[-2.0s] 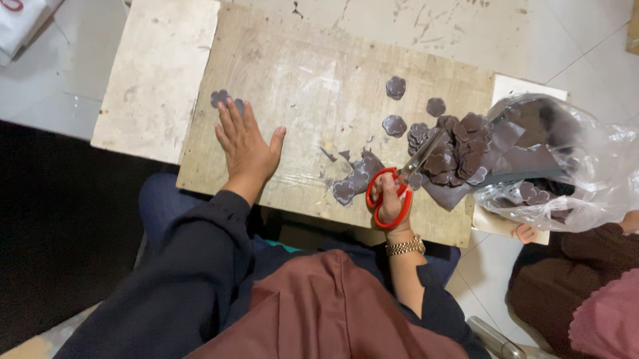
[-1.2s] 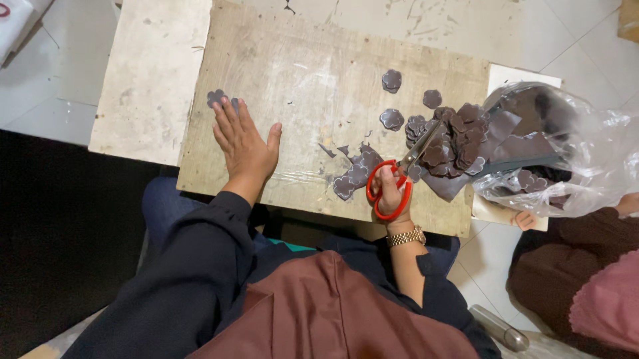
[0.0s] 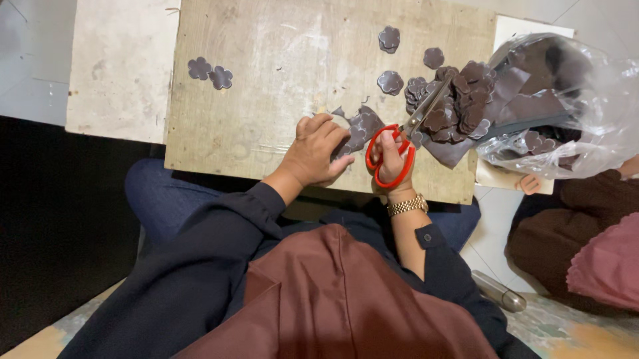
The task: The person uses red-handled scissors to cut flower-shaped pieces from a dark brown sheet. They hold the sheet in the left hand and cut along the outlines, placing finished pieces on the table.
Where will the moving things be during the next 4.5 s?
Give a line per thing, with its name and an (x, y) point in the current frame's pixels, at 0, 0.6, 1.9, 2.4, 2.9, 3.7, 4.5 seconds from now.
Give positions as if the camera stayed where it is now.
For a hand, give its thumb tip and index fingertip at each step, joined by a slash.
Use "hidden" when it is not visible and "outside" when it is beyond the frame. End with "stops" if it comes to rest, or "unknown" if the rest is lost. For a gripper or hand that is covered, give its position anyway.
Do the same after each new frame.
red-handled scissors: (404, 133) (408, 133) (471, 79) (469, 83) (472, 100) (424, 104) (433, 107)
dark brown sheet with flower outlines: (357, 133) (357, 131) (374, 87) (348, 73) (350, 115) (318, 55) (340, 97)
left hand: (356, 160)/(352, 131) (352, 155)/(345, 129) (342, 70)/(352, 50) (352, 76)/(364, 79) (355, 125)/(356, 118) (326, 74)/(340, 80) (342, 85)/(351, 79)
right hand: (385, 123)/(379, 138) (387, 125)/(380, 138) (413, 83)/(423, 90) (399, 88)/(418, 93) (410, 102)/(421, 106) (380, 116)/(394, 113) (379, 124)/(398, 115)

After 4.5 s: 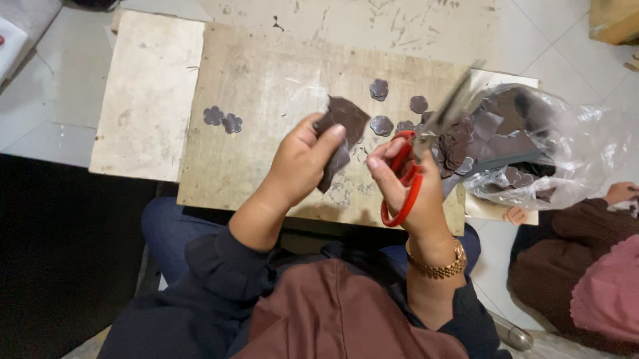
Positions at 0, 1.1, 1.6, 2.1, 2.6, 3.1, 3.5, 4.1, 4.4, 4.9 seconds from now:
red-handled scissors: (419, 148) (363, 180) (359, 179) (357, 180) (359, 182) stops
dark brown sheet with flower outlines: (337, 140) (339, 137) (335, 142) (335, 143) (338, 148) (339, 150) (343, 152) (344, 148) (342, 148) (343, 155)
left hand: (339, 130)/(347, 124) (341, 138)/(343, 119) (333, 137)/(338, 126) (334, 134)/(336, 129) (335, 135)/(333, 135) (336, 134)/(335, 134) (337, 136)/(337, 132) (338, 135)/(340, 131) (336, 136)/(337, 128) (339, 139)/(341, 133)
right hand: (372, 162)/(389, 154) (363, 204)/(341, 187) (358, 206)/(338, 188) (356, 204)/(338, 192) (359, 200)/(344, 199) (360, 192)/(336, 193) (359, 184)/(341, 192) (360, 185)/(339, 191) (357, 182)/(338, 188) (354, 184)/(337, 186)

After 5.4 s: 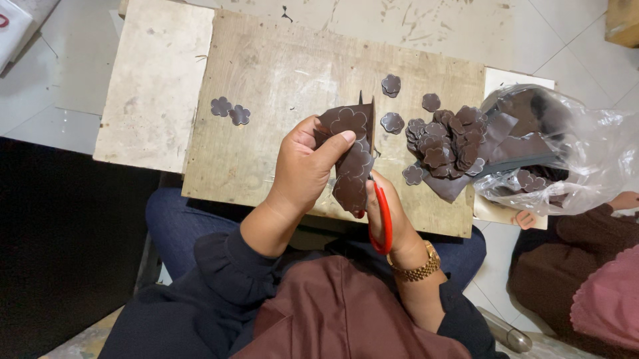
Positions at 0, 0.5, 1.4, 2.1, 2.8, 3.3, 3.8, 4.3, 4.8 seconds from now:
red-handled scissors: (371, 179) (367, 179) (359, 176) stops
dark brown sheet with flower outlines: (351, 154) (345, 155) (333, 152) (332, 155) (328, 154) (329, 157) (332, 161) stops
left hand: (347, 135)/(350, 127) (342, 134)/(345, 129) (340, 136)/(330, 138) (339, 139)/(326, 144) (338, 140)/(322, 139) (337, 144)/(320, 144) (343, 146)/(337, 143) (342, 145)/(333, 142) (343, 146)/(345, 143)
right hand: (370, 178)/(346, 188) (364, 181)/(346, 192) (362, 186)/(346, 197) (362, 188)/(346, 200) (358, 187)/(343, 198) (361, 189)/(340, 198) (362, 197)/(340, 202) stops

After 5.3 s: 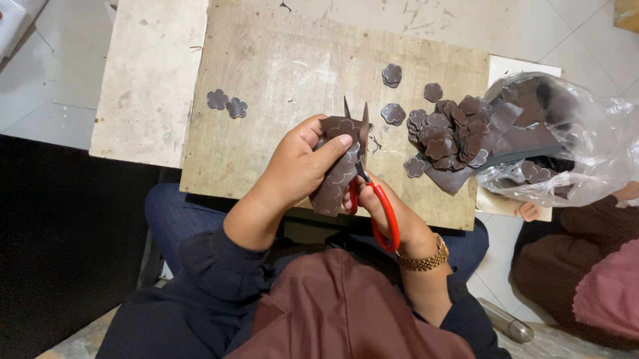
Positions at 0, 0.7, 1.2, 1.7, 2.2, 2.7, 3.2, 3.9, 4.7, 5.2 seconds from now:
dark brown sheet with flower outlines: (339, 163) (354, 166) (359, 169) (356, 171) (349, 170) (355, 167) (364, 161) (359, 161) (360, 165) (351, 167)
left hand: (347, 139)/(353, 134) (354, 141)/(361, 135) (351, 146)/(359, 145) (347, 145)/(359, 145) (346, 138)/(358, 145) (350, 136)/(358, 141) (350, 132)/(361, 139) (346, 129)/(355, 136) (347, 135)/(357, 140) (342, 135)/(350, 145)
right hand: (366, 192)/(344, 195) (369, 189)/(345, 175) (378, 207)/(346, 183) (370, 191)/(349, 181) (368, 190)/(339, 175) (368, 203)/(350, 182) (356, 178)/(347, 179) (357, 182)/(347, 185) (357, 181)/(348, 178) (356, 181)/(341, 183)

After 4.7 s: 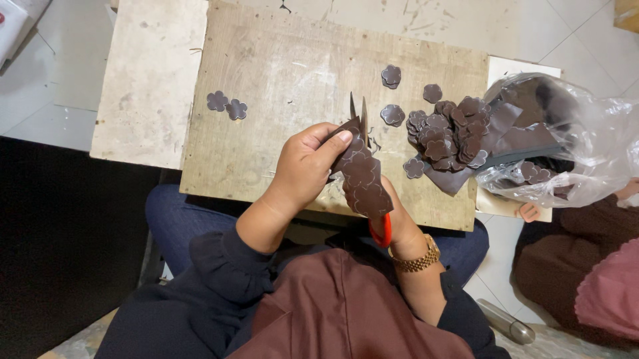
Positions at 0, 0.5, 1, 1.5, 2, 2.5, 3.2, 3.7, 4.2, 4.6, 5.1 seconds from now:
red-handled scissors: (368, 172) (364, 173) (361, 174) (356, 173) (356, 172) (355, 170) (347, 168) (350, 168) (347, 171) (357, 168) (358, 166)
dark brown sheet with flower outlines: (359, 166) (351, 168) (343, 168) (330, 160) (324, 156) (328, 136) (309, 117) (312, 121) (313, 122) (322, 133) (323, 133)
left hand: (346, 136)/(356, 141) (341, 136)/(349, 146) (336, 137)/(341, 147) (330, 131)/(337, 139) (327, 128)/(333, 134) (328, 117)/(305, 109) (334, 120)/(330, 119) (334, 121)/(335, 129) (334, 119)/(331, 133) (346, 133)/(342, 156) (351, 132)/(352, 131)
right hand: (357, 182)/(347, 178) (355, 182)/(341, 184) (361, 180)/(336, 182) (356, 183)/(352, 199) (354, 182)/(352, 200) (349, 179)/(350, 196) (348, 176)/(340, 199) (349, 179)/(333, 190) (342, 181)/(329, 188) (354, 179)/(334, 175) (354, 178)/(334, 172)

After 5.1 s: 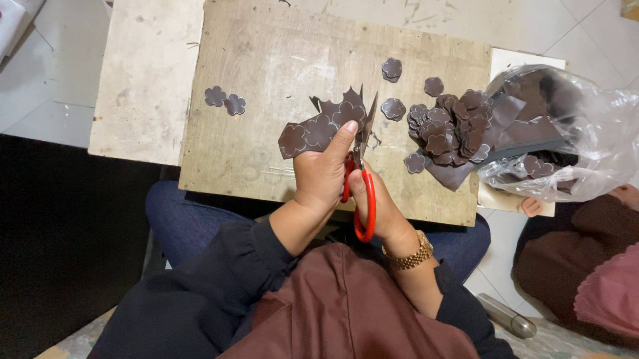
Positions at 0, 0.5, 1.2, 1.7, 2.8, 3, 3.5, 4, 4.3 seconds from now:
dark brown sheet with flower outlines: (323, 128) (324, 128) (319, 123) (315, 118) (311, 112) (310, 113) (311, 114) (320, 107) (321, 104)
left hand: (350, 126)/(351, 126) (350, 127)/(353, 128) (345, 124)/(347, 137) (343, 125)/(345, 121) (338, 126)/(341, 118) (337, 126)/(339, 117) (339, 132)/(340, 121) (345, 125)/(349, 114) (344, 119)/(351, 117)
right hand: (354, 174)/(334, 168) (358, 170)/(337, 179) (359, 172)/(344, 183) (361, 175)/(348, 189) (361, 181)/(348, 193) (359, 182)/(348, 194) (356, 188)/(344, 191) (366, 179)/(347, 182) (365, 183)/(346, 184)

